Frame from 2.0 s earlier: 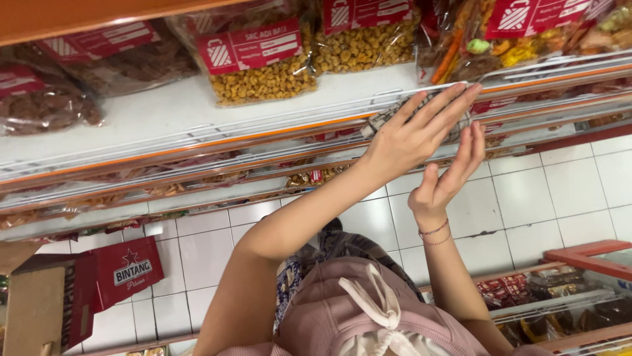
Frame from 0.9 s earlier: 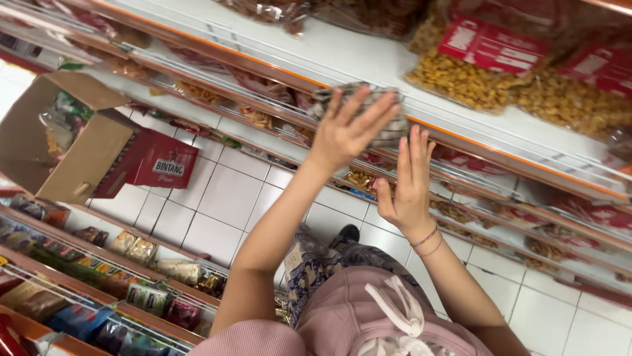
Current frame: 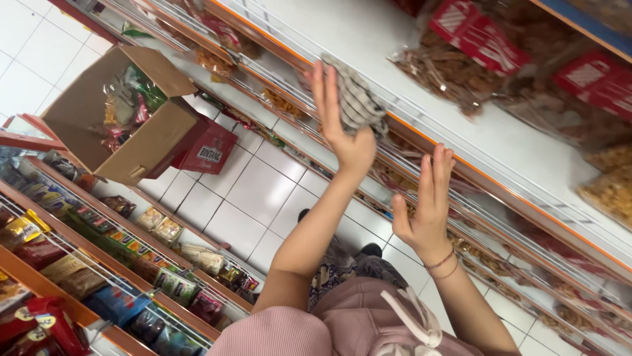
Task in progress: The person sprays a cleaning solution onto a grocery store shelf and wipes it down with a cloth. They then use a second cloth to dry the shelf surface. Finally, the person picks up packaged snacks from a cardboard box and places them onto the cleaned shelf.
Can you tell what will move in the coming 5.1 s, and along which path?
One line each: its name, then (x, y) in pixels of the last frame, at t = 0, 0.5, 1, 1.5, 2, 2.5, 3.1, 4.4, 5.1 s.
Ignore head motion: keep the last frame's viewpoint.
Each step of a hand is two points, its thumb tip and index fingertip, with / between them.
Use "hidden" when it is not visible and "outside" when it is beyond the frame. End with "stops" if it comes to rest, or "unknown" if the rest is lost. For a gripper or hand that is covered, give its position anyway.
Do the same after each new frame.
checkered cloth: (353, 99) (325, 57) (278, 25) (221, 50) (179, 151) (162, 162) (131, 124) (128, 159) (128, 159)
open brown cardboard box: (120, 114) (120, 114) (120, 114) (120, 114) (120, 114) (120, 114) (117, 145) (126, 135) (117, 141)
left hand: (358, 120)/(333, 67) (355, 90)/(318, 41) (300, 37)/(271, 9) (176, 52)/(194, 38) (169, 170)/(171, 160) (155, 213)/(158, 207) (95, 156)/(101, 151) (110, 112)/(115, 111) (110, 103)/(123, 102)
right hand: (399, 193)/(427, 156) (355, 167)/(373, 125) (319, 148)/(334, 108) (246, 131)/(258, 79) (182, 171)/(180, 138) (155, 170)/(166, 151) (122, 128)/(141, 109) (143, 152)/(151, 159) (128, 174)/(129, 180)

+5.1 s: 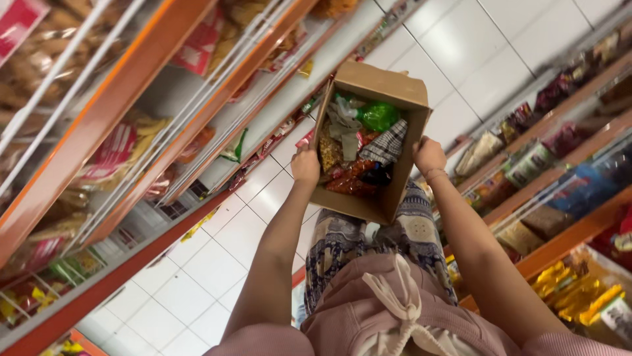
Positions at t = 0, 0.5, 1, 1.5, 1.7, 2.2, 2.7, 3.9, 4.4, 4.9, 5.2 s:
open brown cardboard box: (367, 143) (410, 125) (486, 41) outside outside outside outside outside outside outside outside
red Bintang carton: (306, 140) (306, 140) (331, 109) (357, 73) (363, 61) (400, 19) (405, 15) outside outside outside outside
left hand: (311, 154)/(311, 141) (337, 142)/(337, 124) (380, 82)/(383, 61) (407, 53)/(413, 16) (415, 38)/(417, 5) outside outside outside outside outside outside
right hand: (413, 140)/(417, 143) (432, 147)/(434, 158) (484, 94)/(484, 106) (502, 72)/(507, 74) (506, 50)/(509, 52) outside outside outside outside outside outside

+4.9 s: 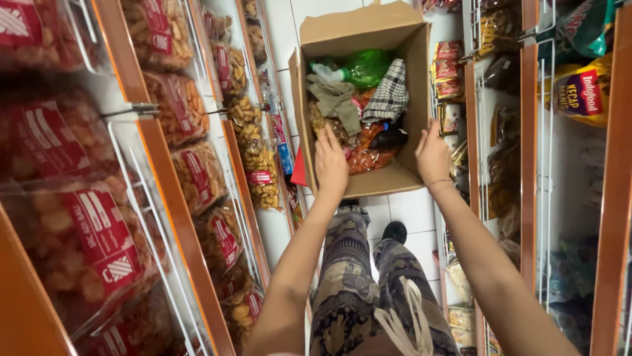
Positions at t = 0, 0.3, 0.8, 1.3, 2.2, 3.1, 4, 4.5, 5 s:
olive green cloth: (335, 99) (335, 99) (335, 99) (335, 99) (464, 164) (419, 170) (377, 242) (410, 330) (393, 280)
bag of brown stick snacks: hidden (325, 128) (337, 128) (385, 148) (399, 99) (488, 132) (429, 164) (424, 228) (447, 141)
left hand: (334, 153)/(325, 127) (334, 131)/(315, 134) (338, 129)/(335, 134) (354, 136)/(357, 120) (439, 228)/(467, 198) (377, 185)/(398, 165) (397, 214)/(391, 194) (389, 227)/(389, 208) (382, 212)/(388, 197)
right hand: (425, 130)/(432, 119) (421, 134)/(430, 122) (403, 146)/(417, 121) (391, 154)/(402, 128) (471, 178)/(444, 146) (579, 177)/(572, 114) (394, 226)/(468, 150) (446, 223)/(424, 152) (529, 180)/(509, 106)

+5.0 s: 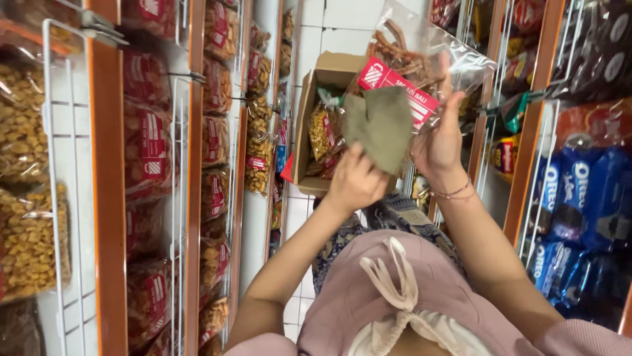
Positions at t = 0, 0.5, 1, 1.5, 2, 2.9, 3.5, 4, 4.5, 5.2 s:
checkered cloth: (357, 77) (357, 77) (349, 77) (354, 87) (349, 75) (332, 118) (385, 113) (397, 80) (372, 84) (367, 90)
olive green cloth: (380, 127) (323, 115) (332, 154) stops
bag of brown stick snacks: (410, 84) (433, 84) (430, 100) (426, 110) (405, 130) (387, 113) (424, 78) (444, 111) (479, 102) (280, 164)
left hand: (378, 162)/(380, 147) (339, 131)/(330, 125) (345, 92)/(320, 82) (345, 114)/(339, 113) (385, 111)/(377, 71) (346, 161)/(324, 113) (416, 197)/(424, 168) (393, 108)/(382, 54) (387, 72)/(382, 52) (270, 201)/(255, 166)
right hand: (466, 90)/(445, 53) (490, 83)/(470, 54) (482, 98)/(470, 73) (448, 115)/(452, 85) (435, 131)/(414, 101) (415, 121)/(409, 88) (458, 107)/(408, 97) (478, 118)/(438, 89) (539, 119)/(515, 55) (322, 147)/(314, 106)

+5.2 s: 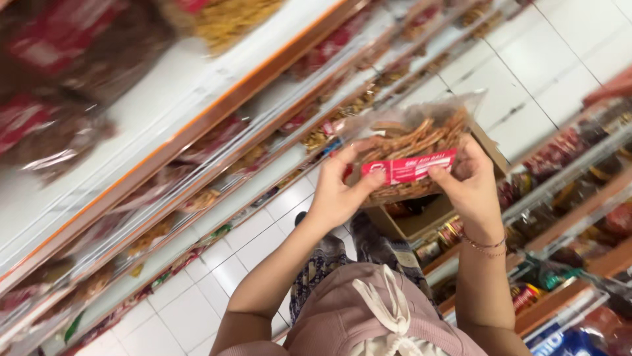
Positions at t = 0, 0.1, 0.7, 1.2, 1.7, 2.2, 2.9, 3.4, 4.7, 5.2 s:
bag of brown stick snacks: (410, 153) (379, 162) (177, 154) (34, 119) (41, 124) (8, 177) stops
bag of yellow corn snacks: hidden hidden hidden hidden hidden hidden hidden (378, 176) (421, 183) (388, 158)
left hand: (378, 172)/(377, 144) (341, 155)/(342, 150) (134, 212)/(85, 176) (10, 184)/outside (25, 176)/outside (49, 178)/(13, 167) (364, 187)/(365, 176) (387, 173)/(383, 163) (386, 144)/(392, 144) (337, 154)/(340, 146)
right hand: (429, 166)/(439, 141) (402, 171)/(409, 134) (233, 173)/(229, 132) (90, 113)/(73, 86) (98, 119)/(82, 78) (121, 117)/(97, 83) (421, 192)/(432, 181) (436, 208)/(442, 196) (438, 181)/(439, 164) (401, 175)/(406, 139)

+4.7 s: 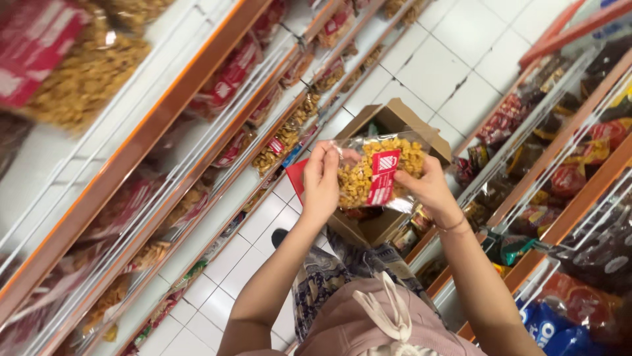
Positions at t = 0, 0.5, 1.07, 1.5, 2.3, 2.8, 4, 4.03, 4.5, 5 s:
bag of yellow corn snacks: (380, 174) (345, 157) (283, 129) (255, 124) (200, 38) (171, 56) (85, 113) (85, 113) hidden hidden
left hand: (336, 149)/(342, 148) (289, 172)/(292, 162) (183, 178)/(201, 167) (148, 216)/(83, 196) (62, 152)/(38, 151) (89, 137)/(74, 134) (349, 199)/(352, 185) (351, 197)/(353, 182) (359, 176)/(353, 152) (349, 181)/(347, 182)
right hand: (393, 171)/(391, 154) (354, 179)/(351, 143) (305, 169)/(291, 124) (253, 181)/(247, 144) (155, 32)/outside (161, 47)/(154, 9) (420, 164)/(427, 151) (421, 168)/(427, 155) (419, 201)/(422, 191) (408, 207)/(410, 196)

